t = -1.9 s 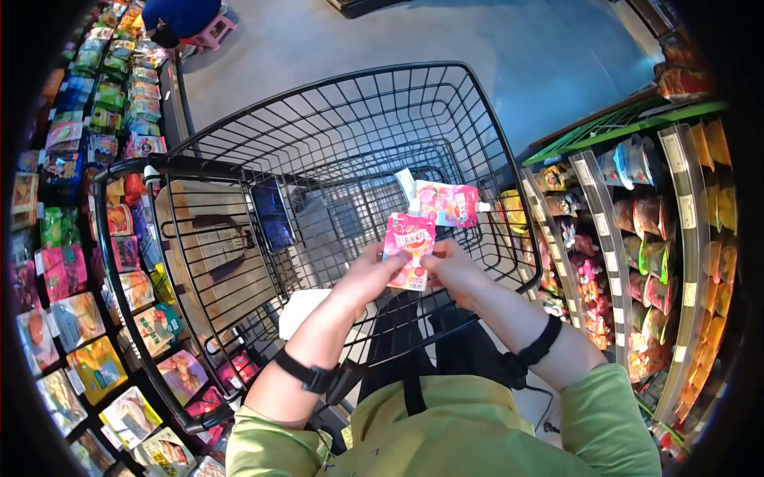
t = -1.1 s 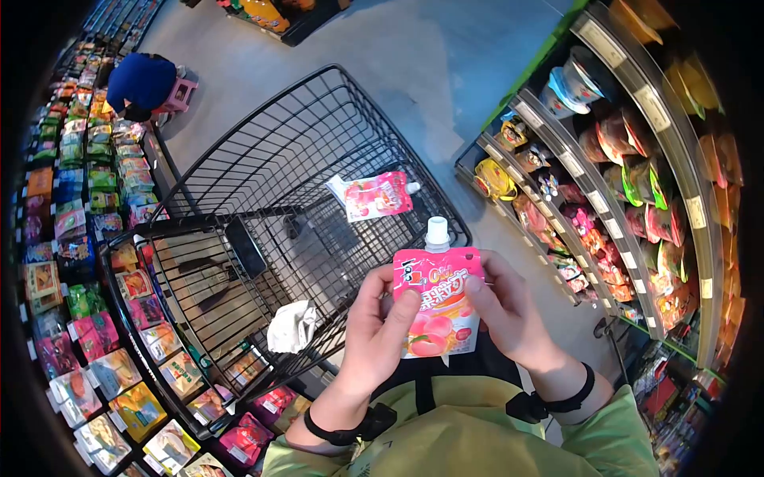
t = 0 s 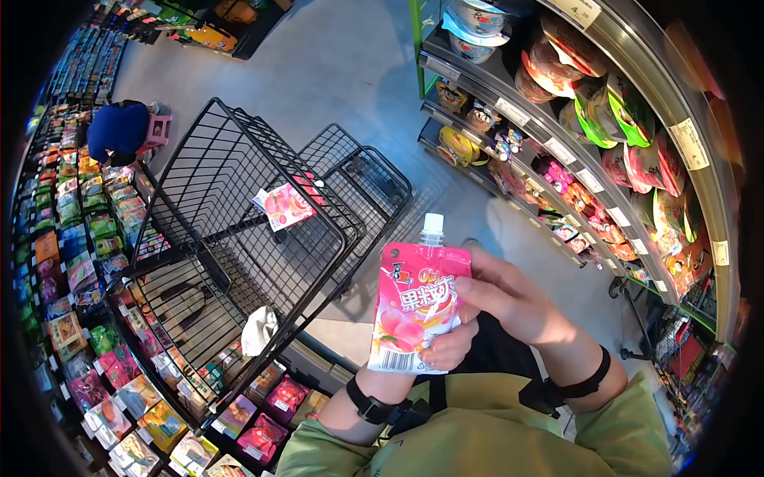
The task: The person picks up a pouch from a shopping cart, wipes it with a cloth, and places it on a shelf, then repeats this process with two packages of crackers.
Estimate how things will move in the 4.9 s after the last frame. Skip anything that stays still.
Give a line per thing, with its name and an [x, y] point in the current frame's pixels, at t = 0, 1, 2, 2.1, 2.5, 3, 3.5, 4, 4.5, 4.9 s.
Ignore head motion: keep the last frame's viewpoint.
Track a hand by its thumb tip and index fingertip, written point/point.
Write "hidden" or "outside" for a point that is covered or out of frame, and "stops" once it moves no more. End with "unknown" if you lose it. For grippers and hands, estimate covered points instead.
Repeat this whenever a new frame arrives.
pink peach jelly pouch: [419, 305] [484, 312] [531, 180] [528, 172] [530, 156] [536, 148] [528, 149] [525, 144] [540, 143] [538, 142]
left hand: [416, 277]/[456, 322] [485, 280]/[513, 326] [531, 200]/[522, 189] [534, 191]/[524, 175] [543, 177]/[532, 154] [549, 181]/[536, 152] [538, 192]/[528, 166] [500, 239]/[497, 213] [490, 240]/[488, 221] [498, 239]/[496, 221]
right hand: [464, 276]/[445, 250] [526, 296]/[498, 276] [537, 181]/[542, 177] [537, 173]/[542, 170] [544, 159]/[548, 153] [544, 147]/[549, 142] [546, 165]/[560, 157] [526, 163]/[533, 158] [555, 139]/[562, 134] [549, 141]/[560, 136]

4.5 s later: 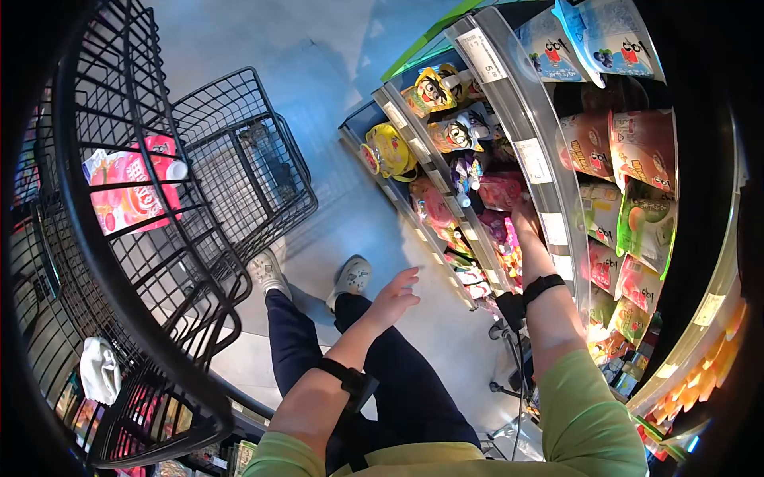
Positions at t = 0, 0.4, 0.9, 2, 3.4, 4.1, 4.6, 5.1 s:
pink peach jelly pouch: [134, 185] [134, 185] [134, 185] [122, 193] outside [507, 465] [538, 458] outside
left hand: [418, 299]/[418, 270] [428, 300]/[427, 272] [433, 311]/[436, 283] unknown
right hand: [520, 193]/[528, 190] [512, 192]/[523, 191] [508, 208]/[523, 210] [110, 271]/[95, 156] unknown

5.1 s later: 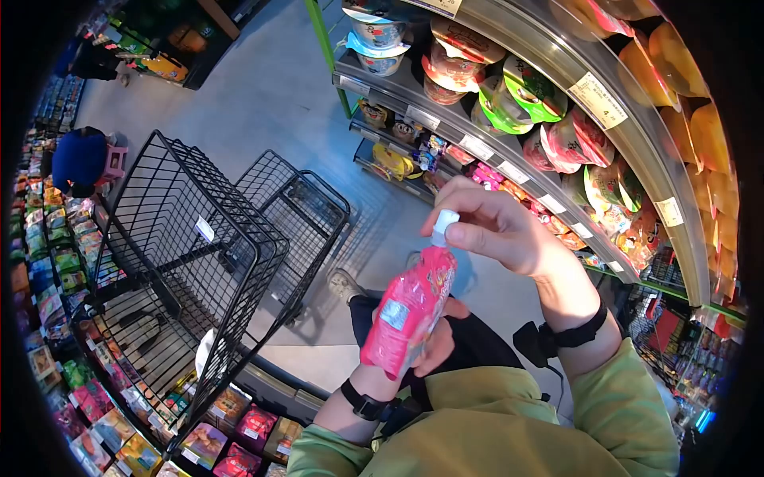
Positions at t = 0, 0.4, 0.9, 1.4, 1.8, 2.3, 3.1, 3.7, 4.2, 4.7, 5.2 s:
pink peach jelly pouch: [412, 308] [419, 264] [431, 267] [426, 277] [423, 275] [420, 272] [414, 271] [410, 262] [415, 250] stops
left hand: [386, 311]/[454, 305] [351, 268]/[405, 240] [403, 310]/[409, 264] [400, 320]/[410, 272] [401, 326]/[415, 276] [401, 322]/[411, 281] [402, 313]/[407, 277] [400, 302]/[409, 273] [379, 282]/[407, 264] [397, 286]/[410, 266] [393, 268]/[410, 258]
right hand: [451, 229]/[428, 226] [455, 207]/[456, 216] [452, 210]/[453, 218] [442, 225]/[439, 233] [431, 210]/[435, 226] [427, 202]/[427, 220] [417, 219]/[413, 227] [412, 215]/[410, 221] [426, 198]/[424, 213] [429, 198]/[426, 210] [428, 216]/[428, 216]

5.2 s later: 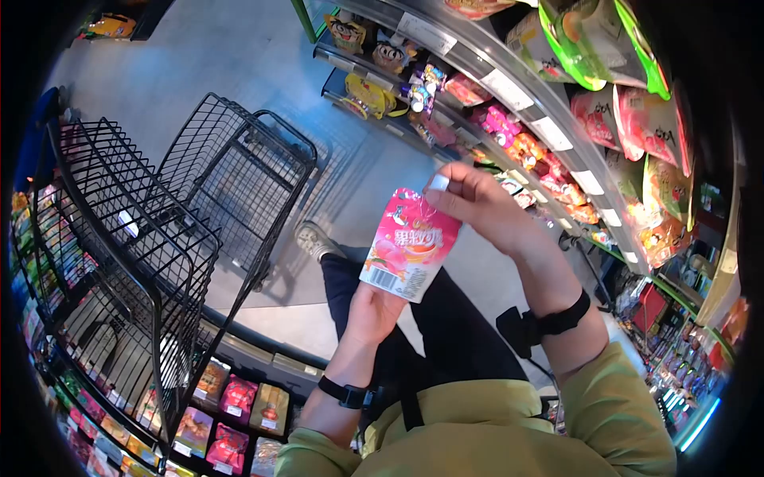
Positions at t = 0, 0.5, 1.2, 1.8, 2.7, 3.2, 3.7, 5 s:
pink peach jelly pouch: [411, 243] [449, 154] [473, 106] [474, 102] [471, 100] [465, 101] stops
purple cartoon-face pouch: [423, 88] [423, 88] [423, 88] [423, 88] [423, 88] [415, 96] [408, 84] [440, 75]
left hand: [372, 267]/[395, 244] [432, 174]/[431, 167] [473, 141]/[462, 111] [476, 135]/[463, 103] [481, 138]/[456, 101] [453, 130]/[436, 102] [401, 97]/[383, 88] [451, 114]/[434, 91]
right hand: [432, 198]/[431, 196] [467, 165]/[472, 154] [492, 102]/[503, 95] [490, 100]/[500, 96] [482, 89]/[504, 93] [460, 99]/[476, 88] [431, 98]/[434, 76] [452, 69]/[457, 60]

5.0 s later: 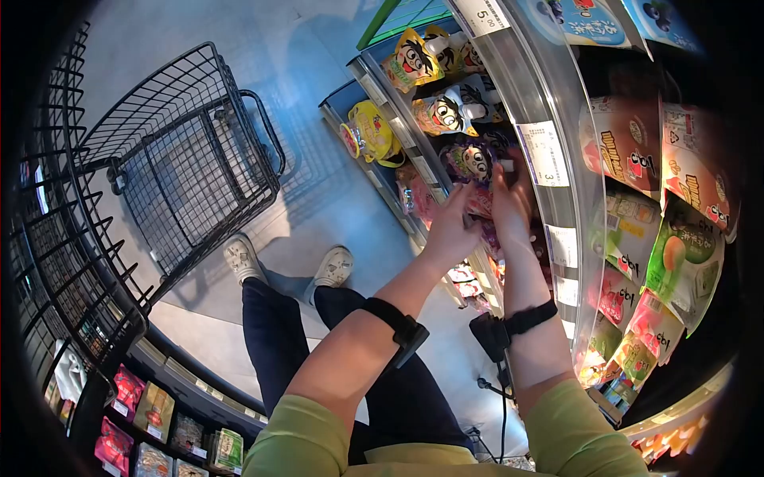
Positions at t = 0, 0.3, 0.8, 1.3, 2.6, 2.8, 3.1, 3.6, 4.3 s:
light blue cartoon-face pouch: [444, 113] [444, 113] [444, 113] [437, 123] [264, 395] [268, 389] [266, 397] [251, 418] [248, 413]
left hand: [476, 219]/[471, 186] [448, 248]/[444, 222] [384, 293]/[384, 275] [294, 339]/[294, 315] [291, 416]/[299, 378] [285, 414]/[283, 381] [226, 381]/[278, 388] [247, 425]/[266, 413] [233, 421]/[262, 406]
right hand: [499, 170]/[507, 161] [497, 169]/[501, 159] [480, 171]/[493, 142] [459, 132]/[469, 122] outside [278, 466]/[302, 471] [246, 473]/outside outside outside

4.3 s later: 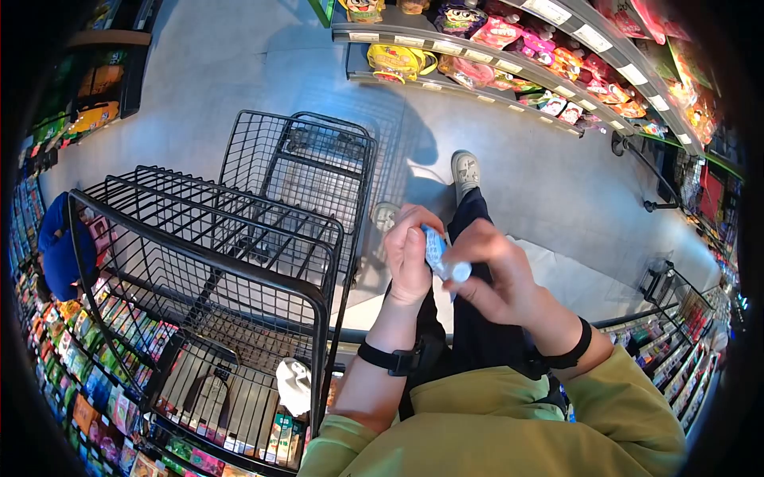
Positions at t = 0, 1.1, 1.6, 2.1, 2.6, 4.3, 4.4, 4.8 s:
light blue cartoon-face pouch: [436, 252] [464, 189] [412, 56] [388, 3] [389, 6] [404, 9] stops
black wire shopping cart: [212, 296] [212, 296] [212, 296] [212, 296] [212, 296] hidden hidden [189, 331]
left hand: [414, 227]/[440, 234] [415, 207]/[446, 196] [437, 103]/[410, 103] [435, 12]/[398, 9] [442, 28]/[415, 21] unknown
right hand: [445, 292]/[451, 274] [505, 152]/[505, 152] [445, 60]/[443, 45] [416, 3]/outside [418, 7]/outside unknown

